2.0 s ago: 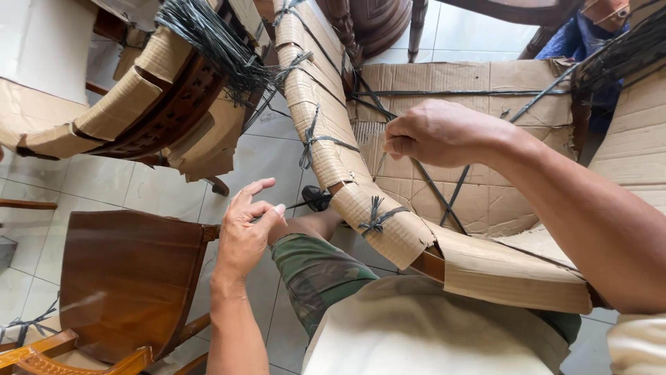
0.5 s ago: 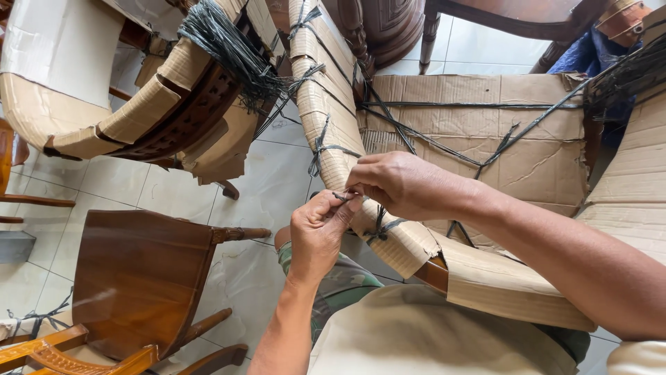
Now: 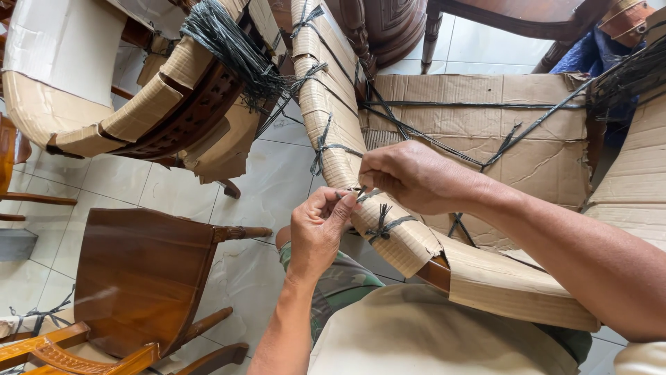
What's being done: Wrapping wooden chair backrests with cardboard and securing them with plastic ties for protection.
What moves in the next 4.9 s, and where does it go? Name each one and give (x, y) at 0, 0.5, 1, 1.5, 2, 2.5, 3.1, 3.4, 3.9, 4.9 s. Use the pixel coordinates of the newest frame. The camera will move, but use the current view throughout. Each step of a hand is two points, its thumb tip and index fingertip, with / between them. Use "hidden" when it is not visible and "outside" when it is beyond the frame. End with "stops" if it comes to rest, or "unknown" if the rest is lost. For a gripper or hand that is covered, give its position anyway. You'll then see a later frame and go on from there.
short black plastic tie string: (360, 194) (359, 195) (352, 198) (349, 207) (343, 215) (341, 216) (341, 217) (345, 222) (351, 214) (359, 209)
left hand: (354, 196)/(353, 199) (352, 192)/(355, 201) (351, 197)/(351, 193) (350, 210)/(351, 207) (330, 204)/(340, 214) (327, 200)/(334, 210) (329, 201)/(327, 197) (334, 204)/(329, 207) (352, 224)/(351, 237) (331, 215)/(340, 223)
right hand: (367, 175)/(369, 187) (378, 185)/(382, 189) (364, 200)/(362, 202) (355, 210)/(360, 211) (359, 217)/(356, 214) (353, 226)/(353, 217) (367, 224)/(348, 212) (360, 218)/(362, 219) (359, 213)/(366, 210) (368, 194)/(382, 193)

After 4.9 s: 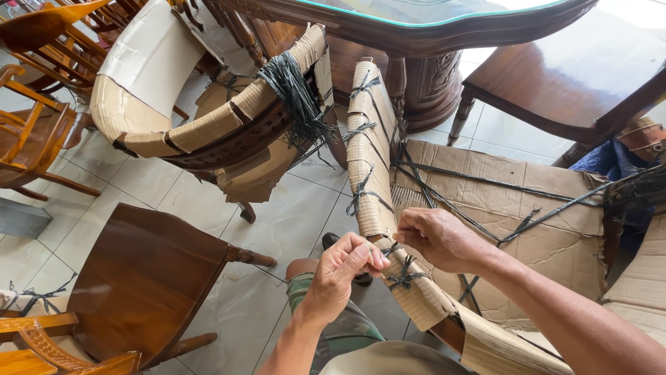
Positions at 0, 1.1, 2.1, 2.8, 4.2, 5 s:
short black plastic tie string: (389, 249) (376, 248) (388, 241) (388, 236) (390, 233) (390, 230)
left hand: (365, 248)/(372, 258) (345, 248)/(350, 250) (388, 255)/(379, 269) (395, 247)/(398, 231) (387, 226)/(380, 229) (378, 233)/(380, 230)
right hand: (397, 238)/(411, 240) (392, 237)/(403, 241) (396, 233)/(403, 236) (399, 234)/(407, 240) (401, 235)/(406, 254) (400, 242)/(410, 255)

